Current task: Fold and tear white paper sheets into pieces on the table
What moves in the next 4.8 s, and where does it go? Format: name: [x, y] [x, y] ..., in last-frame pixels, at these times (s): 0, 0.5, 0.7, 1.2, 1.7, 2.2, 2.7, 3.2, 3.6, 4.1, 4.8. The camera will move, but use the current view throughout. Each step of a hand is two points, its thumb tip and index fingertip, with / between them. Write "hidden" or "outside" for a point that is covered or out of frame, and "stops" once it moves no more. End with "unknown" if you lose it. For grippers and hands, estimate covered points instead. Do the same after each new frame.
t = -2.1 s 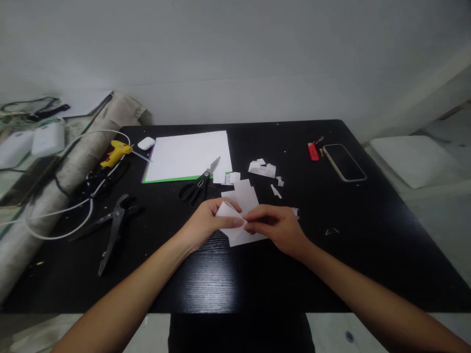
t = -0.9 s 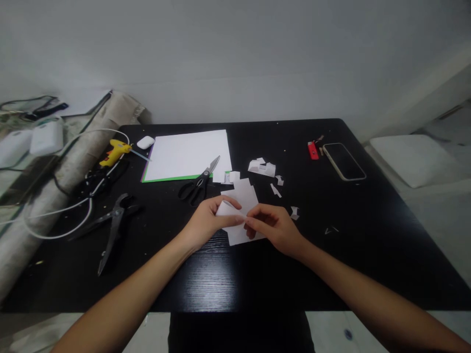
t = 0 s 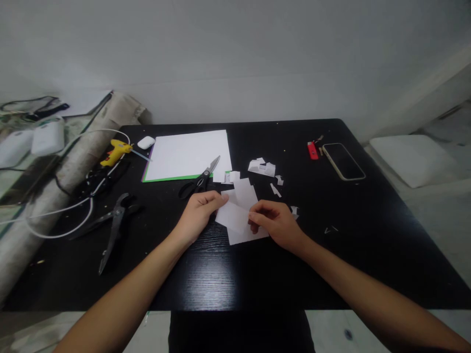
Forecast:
folded white paper strip: [233, 217] [235, 211] [235, 212] [237, 216] [244, 236] [232, 221] [240, 211] [248, 216] [252, 222] stops
left hand: [230, 196]/[226, 209] [232, 198]/[229, 207] [231, 198]/[228, 208] [235, 202]/[232, 211] [245, 221]/[242, 229] [239, 212]/[237, 215] [238, 211]/[235, 201] [240, 218]/[243, 210] [241, 223]/[246, 211] [242, 225]/[247, 214] [242, 225]/[246, 216]
right hand: [247, 214]/[250, 221] [249, 210]/[251, 217] [248, 211]/[250, 217] [246, 214]/[248, 219] [242, 219]/[244, 221] [242, 224]/[247, 223] [248, 213]/[249, 201] [248, 212]/[248, 204] [247, 217]/[248, 209] stops

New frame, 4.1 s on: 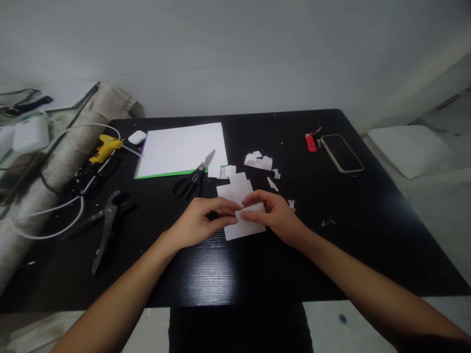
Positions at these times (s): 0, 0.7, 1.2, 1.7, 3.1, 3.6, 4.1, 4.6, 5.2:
folded white paper strip: [249, 215] [249, 214] [249, 212] [243, 209] [233, 230] [222, 215] [233, 232] [227, 223] [233, 231]
left hand: [237, 220]/[243, 209] [238, 220]/[242, 212] [239, 215]/[234, 221] [230, 207]/[228, 213] [236, 215]/[234, 218] [222, 198]/[218, 205] [241, 219]/[237, 223] [231, 205]/[227, 211] [240, 217]/[238, 222]
right hand: [242, 215]/[243, 205] [241, 216]/[244, 207] [239, 215]/[243, 208] [246, 200]/[247, 196] [233, 220]/[235, 223] [241, 212]/[244, 217] [240, 221]/[242, 222] [242, 211]/[243, 212] [241, 219]/[244, 220]

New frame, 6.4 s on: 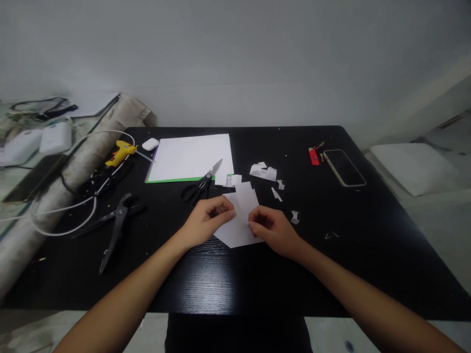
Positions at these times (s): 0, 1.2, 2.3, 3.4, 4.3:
folded white paper strip: [232, 228] [240, 226] [244, 234] [247, 211] [246, 207]
left hand: [237, 212]/[232, 218] [227, 208]/[225, 213] [236, 224]/[244, 217] [233, 221]/[243, 215] [242, 225]/[242, 211]
right hand: [249, 225]/[251, 227] [250, 217]/[252, 220] [247, 218]/[251, 223] [249, 212]/[250, 210] [250, 210]/[252, 205]

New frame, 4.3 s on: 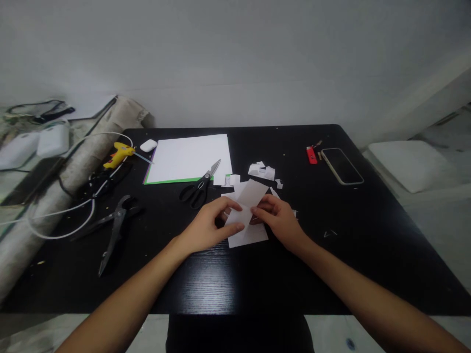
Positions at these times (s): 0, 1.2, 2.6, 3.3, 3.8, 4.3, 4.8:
folded white paper strip: [244, 207] [239, 208] [248, 231] [254, 248] [256, 249] [259, 247] [261, 247]
left hand: [241, 225]/[240, 211] [229, 204]/[228, 201] [239, 210]/[236, 218] [249, 228]/[238, 232] [246, 233]/[247, 215] [243, 230]/[247, 217] [242, 227]/[248, 218]
right hand: [248, 210]/[251, 204] [251, 207]/[253, 204] [241, 226]/[240, 221] [245, 218]/[244, 213] [245, 224]/[248, 216] stops

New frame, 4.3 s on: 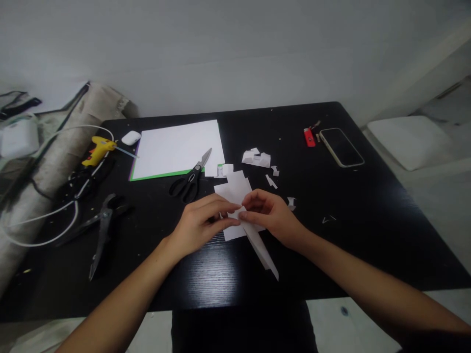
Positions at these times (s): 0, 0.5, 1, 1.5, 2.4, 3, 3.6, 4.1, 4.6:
folded white paper strip: [255, 240] [257, 241] [256, 240] [256, 240] [256, 241] [254, 242] [253, 240] [253, 238] [240, 217]
left hand: [237, 224]/[241, 209] [236, 221]/[242, 211] [236, 221]/[242, 211] [236, 221]/[242, 211] [236, 221]/[242, 211] [234, 213]/[232, 221] [233, 210]/[229, 219] [234, 209]/[230, 217] [221, 193]/[216, 205]
right hand: [239, 217]/[244, 207] [239, 216]/[244, 206] [239, 217]/[244, 206] [239, 218]/[242, 206] [238, 218]/[242, 206] [236, 219]/[240, 209] [238, 209]/[238, 214] [234, 216]/[234, 223] [236, 212]/[237, 218]

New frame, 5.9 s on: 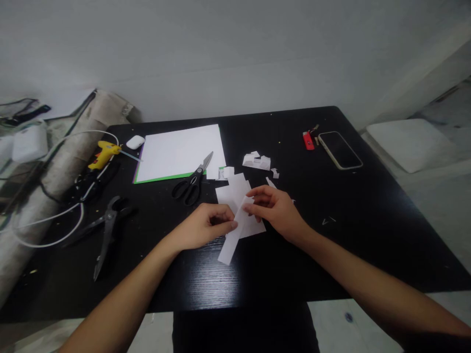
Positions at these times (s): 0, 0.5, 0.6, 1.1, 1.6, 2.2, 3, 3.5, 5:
folded white paper strip: [235, 231] [230, 241] [230, 240] [225, 240] [220, 244] [218, 247] [218, 246] [218, 244] [221, 235]
left hand: [238, 223]/[231, 230] [237, 210]/[234, 218] [236, 208]/[233, 216] [237, 209]/[235, 218] [237, 213]/[237, 218] [239, 217]/[237, 220] stops
right hand: [242, 207]/[247, 198] [236, 219]/[245, 210] [237, 217]/[245, 210] [239, 219]/[241, 208] [237, 223]/[240, 213] [239, 226]/[242, 217] [238, 225]/[241, 214] [238, 223]/[240, 212] [240, 209]/[244, 215]

